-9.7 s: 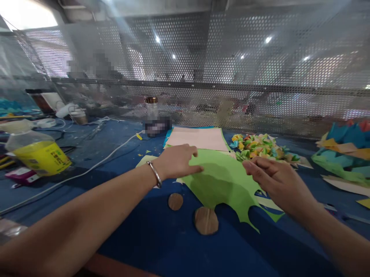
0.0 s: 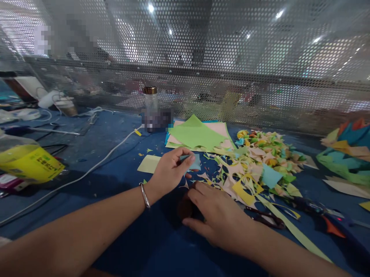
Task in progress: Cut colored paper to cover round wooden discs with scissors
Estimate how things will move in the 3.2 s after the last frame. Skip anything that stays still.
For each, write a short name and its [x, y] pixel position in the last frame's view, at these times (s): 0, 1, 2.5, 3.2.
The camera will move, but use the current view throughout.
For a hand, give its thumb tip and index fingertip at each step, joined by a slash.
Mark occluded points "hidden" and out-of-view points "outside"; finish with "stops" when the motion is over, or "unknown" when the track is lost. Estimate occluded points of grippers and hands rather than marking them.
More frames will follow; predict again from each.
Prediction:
small wooden disc: [185, 209] [221, 190] [216, 189] [224, 192]
small light blue paper piece: [193, 161] [213, 183] [213, 186] [223, 189]
left hand: [197, 157]/[195, 158] [233, 195]/[229, 197] [237, 193]/[236, 194] [232, 189]/[231, 190]
right hand: [187, 219]/[187, 209] [229, 194]/[222, 184] [225, 198]/[219, 186] [230, 183]/[232, 192]

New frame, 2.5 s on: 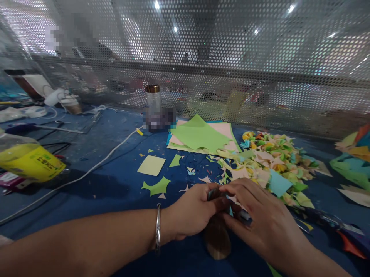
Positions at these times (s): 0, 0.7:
small wooden disc: [217, 197] [225, 201]
small light blue paper piece: [214, 192] [224, 196]
left hand: [240, 204]/[239, 204] [234, 198]/[233, 198]
right hand: [226, 207]/[220, 194] [233, 191]/[235, 201]

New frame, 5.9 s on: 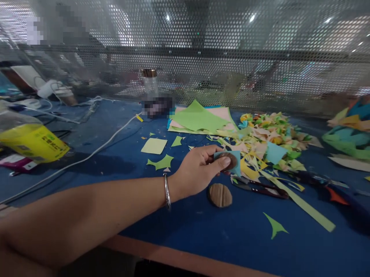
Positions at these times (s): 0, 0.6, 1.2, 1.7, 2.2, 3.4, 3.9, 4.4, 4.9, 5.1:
small wooden disc: [228, 162] [231, 164] [227, 163] [222, 151] [227, 155] [225, 157] [225, 158] [220, 155] stops
small light blue paper piece: [232, 163] [235, 164] [232, 161] [223, 148] [230, 151] [228, 155] [228, 156] [221, 152] stops
small scissors: [257, 189] [257, 189] [259, 160] [243, 149] [244, 155] [242, 160] [242, 160] [239, 159] stops
left hand: [232, 160]/[230, 165] [235, 162]/[232, 168] [234, 161]/[227, 164] [225, 147]/[217, 151] [233, 152]/[218, 157] [226, 157]/[214, 157] [226, 157]/[216, 155] [224, 155]/[222, 155] stops

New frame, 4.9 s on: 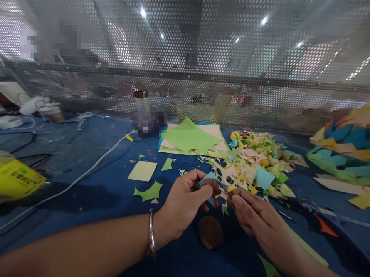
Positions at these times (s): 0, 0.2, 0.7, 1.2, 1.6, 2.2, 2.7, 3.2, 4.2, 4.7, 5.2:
left hand: [216, 189]/[212, 188] [216, 190]/[213, 189] [220, 189]/[214, 190] [221, 191]/[213, 190] [220, 191]/[213, 188] [218, 193]/[210, 189] [221, 191]/[214, 192] [223, 191]/[217, 194] [224, 191]/[220, 195] [222, 194]/[220, 198] [222, 195]/[220, 202]
right hand: [231, 196]/[232, 213] [232, 195]/[230, 212] [232, 196]/[230, 212] [231, 199]/[231, 214] [233, 198]/[233, 216] [233, 199]/[236, 218] [236, 198]/[237, 218] [236, 198]/[241, 219] [236, 199]/[241, 220] unknown

